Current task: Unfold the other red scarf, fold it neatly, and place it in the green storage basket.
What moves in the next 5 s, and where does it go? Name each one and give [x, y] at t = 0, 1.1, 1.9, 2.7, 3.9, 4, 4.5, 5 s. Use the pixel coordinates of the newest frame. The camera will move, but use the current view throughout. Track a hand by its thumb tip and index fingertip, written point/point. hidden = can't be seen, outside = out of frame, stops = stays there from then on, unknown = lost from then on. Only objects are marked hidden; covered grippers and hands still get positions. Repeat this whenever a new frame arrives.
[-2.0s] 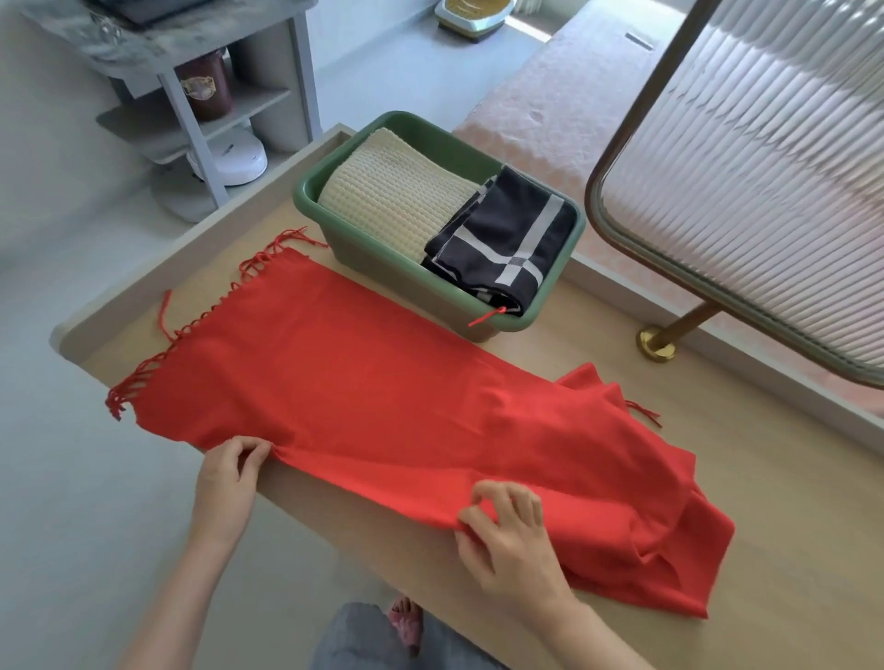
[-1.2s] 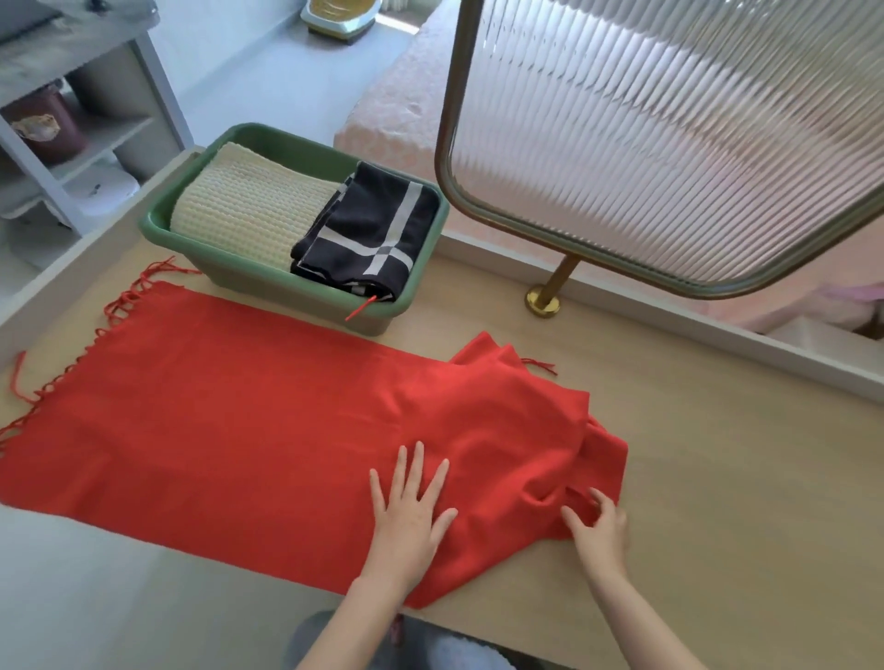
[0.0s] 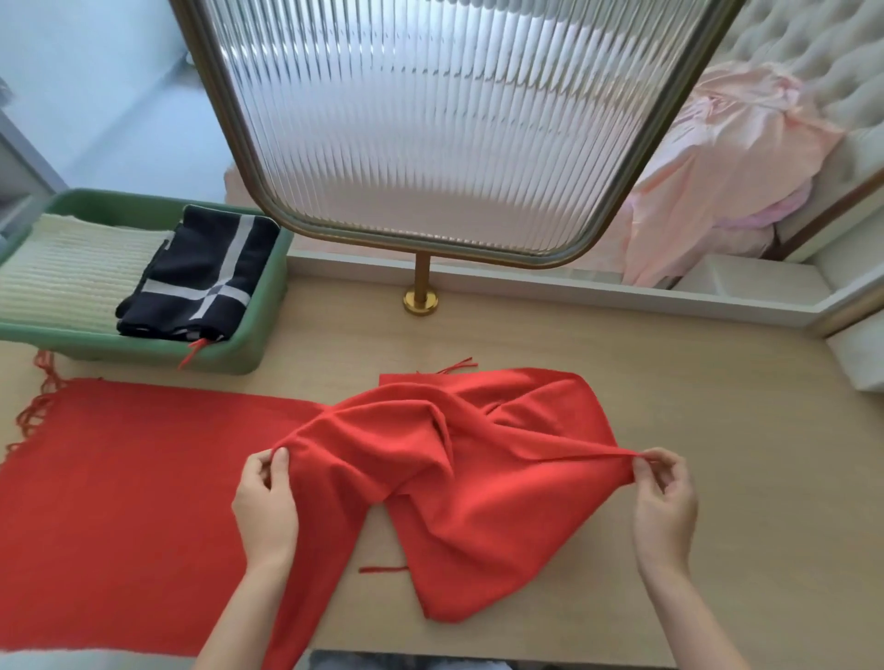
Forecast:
red fringed scarf: [331, 483] [347, 482] [418, 444] [464, 472] [495, 522] [497, 524] [481, 503] [491, 511]
left hand: [280, 451]/[288, 458] [436, 416]/[425, 374] [443, 496]/[483, 480] [524, 543]/[537, 506] [456, 514]/[455, 481] [447, 519]/[441, 480] [457, 612]/[463, 581] [466, 509]/[447, 477]
right hand: [636, 458]/[640, 454] [505, 392]/[518, 362] [710, 411]/[712, 416] [681, 532]/[688, 516] [561, 518]/[565, 515] [568, 503]/[574, 503] [602, 410]/[602, 406] [599, 543]/[589, 510]

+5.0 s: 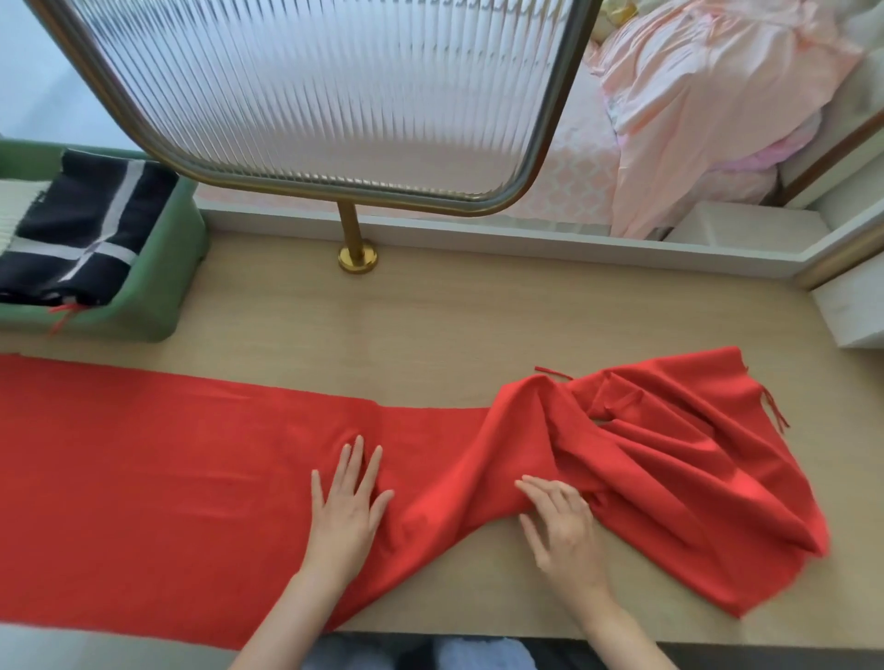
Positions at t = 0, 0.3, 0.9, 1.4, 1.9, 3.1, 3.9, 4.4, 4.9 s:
red fringed scarf: [414, 483] [393, 471] [372, 454] [332, 464] [330, 474] [429, 511] [443, 517] [447, 521] [470, 516]
left hand: [385, 483]/[375, 447] [344, 454]/[322, 413] [443, 525]/[443, 490] [404, 445]/[406, 447] [418, 454]/[414, 429] [517, 405]/[511, 403] [524, 404]/[525, 408] [503, 392]/[506, 384] [572, 414]/[556, 397]
right hand: [526, 516]/[520, 481] [498, 523]/[485, 489] [498, 520]/[485, 481] [466, 519]/[459, 494] [483, 585]/[481, 584] [559, 608]/[558, 613] [534, 556]/[546, 552] [604, 625]/[597, 640] [583, 544]/[591, 551]

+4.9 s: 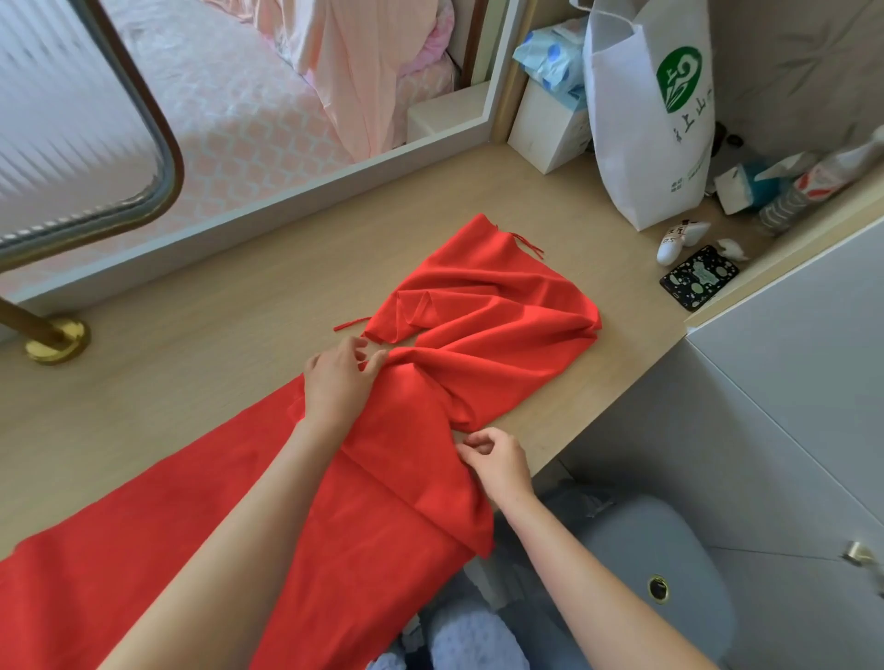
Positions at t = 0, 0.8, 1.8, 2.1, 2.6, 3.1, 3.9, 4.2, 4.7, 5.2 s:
red fringed scarf: [352, 497] [368, 475] [387, 457] [418, 447] [448, 419] [424, 416] [478, 386] [426, 381] [427, 388] [437, 395]
left hand: [382, 349]/[363, 343] [356, 347]/[351, 339] [387, 341]/[389, 323] [481, 348]/[472, 321] [485, 308]/[479, 298] [398, 295]/[401, 295] [498, 286]/[492, 267] [530, 330]/[515, 299] [494, 298]/[498, 290] [521, 364]/[530, 332]
right hand: [455, 444]/[465, 443] [538, 436]/[544, 444] [533, 406]/[539, 402] [545, 340]/[558, 342] [504, 286]/[495, 265] [497, 280]/[510, 267] [610, 211]/[622, 186] [566, 330]/[566, 311] [634, 306]/[629, 307] [565, 371]/[564, 350]

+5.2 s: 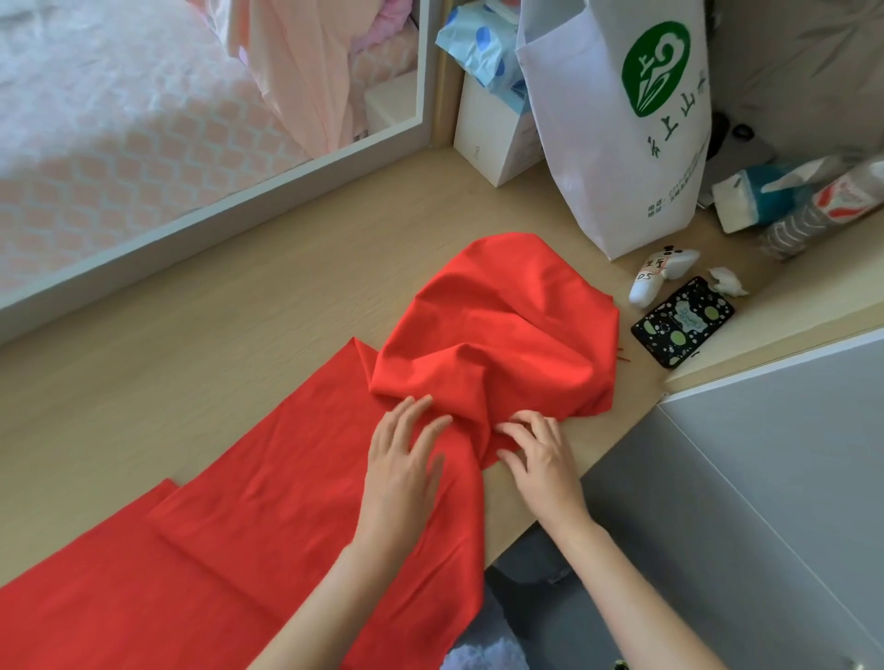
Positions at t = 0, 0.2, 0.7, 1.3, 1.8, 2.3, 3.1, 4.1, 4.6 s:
red fringed scarf: [325, 504] [325, 510] [317, 529] [303, 534] [268, 557] [216, 609] outside outside outside
left hand: [436, 459]/[447, 419] [446, 500]/[434, 448] [425, 496]/[414, 449] [279, 527]/[244, 481] [240, 535]/[201, 510] [185, 564]/[150, 534] outside outside outside
right hand: [501, 455]/[501, 429] [514, 450]/[512, 443] [528, 455]/[512, 427] [407, 395]/[420, 357] [332, 449]/[342, 395] [244, 534]/[251, 459] outside/[33, 641] outside outside

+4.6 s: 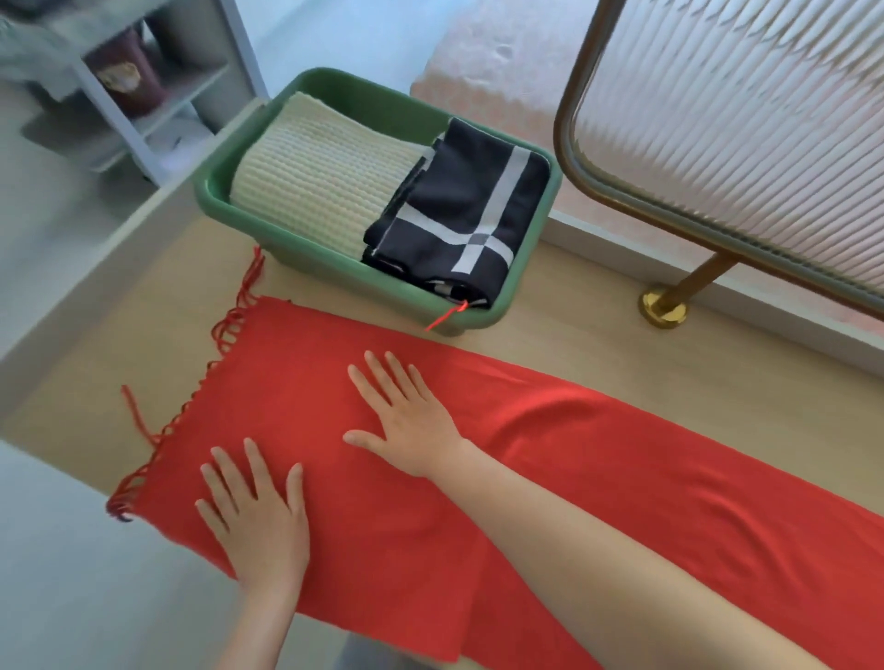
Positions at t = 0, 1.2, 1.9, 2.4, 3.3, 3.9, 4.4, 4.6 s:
red fringed scarf: [539, 477] [449, 514] [477, 532] [528, 505] [584, 561] [624, 578] [704, 621] [708, 619]
left hand: [293, 469]/[243, 448] [294, 432]/[259, 397] [247, 406]/[201, 381] [260, 411]/[221, 382] [506, 522]/[485, 475] [547, 557]/[514, 497] [709, 604]/[688, 543] outside/[822, 622]
right hand: [347, 432]/[354, 365] [373, 402]/[384, 351] [372, 460]/[383, 398] [415, 479]/[431, 413] [660, 601]/[690, 538] outside outside outside

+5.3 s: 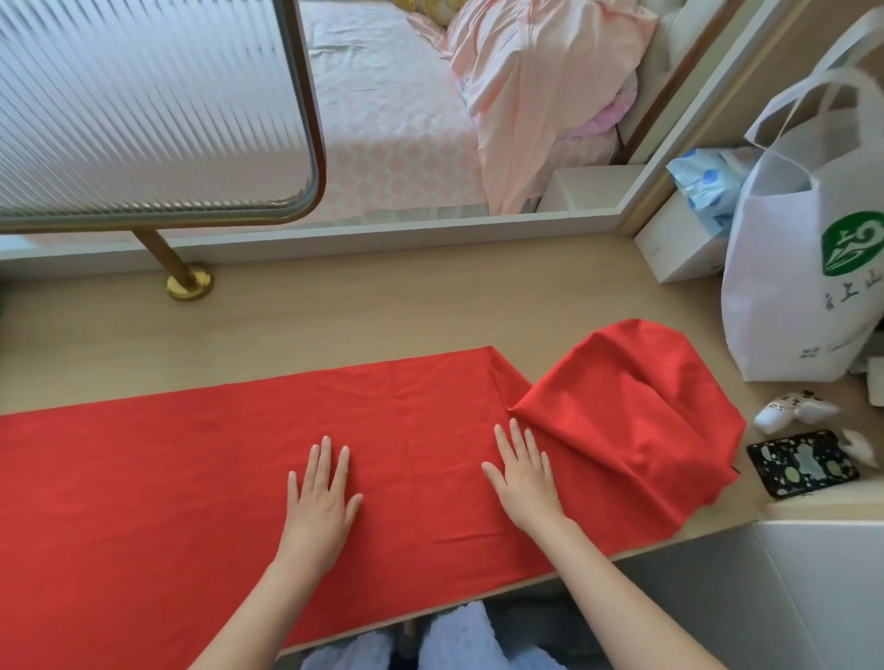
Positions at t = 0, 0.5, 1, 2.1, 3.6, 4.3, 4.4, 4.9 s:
red fringed scarf: [359, 497] [399, 497] [402, 475] [363, 500] [304, 510] [280, 508] [287, 504] [299, 510]
left hand: [355, 513]/[340, 468] [436, 447]/[432, 417] [492, 419]/[495, 411] [483, 466]/[489, 457] [367, 436]/[369, 432] [434, 491]/[428, 475] [434, 489]/[431, 471] [424, 450]/[458, 454]
right hand: [482, 456]/[501, 420] [699, 433]/[735, 420] [700, 393]/[707, 387] [571, 437]/[577, 437] [495, 358]/[486, 355] [507, 395]/[499, 377] [499, 455]/[493, 427] [465, 437]/[470, 469]

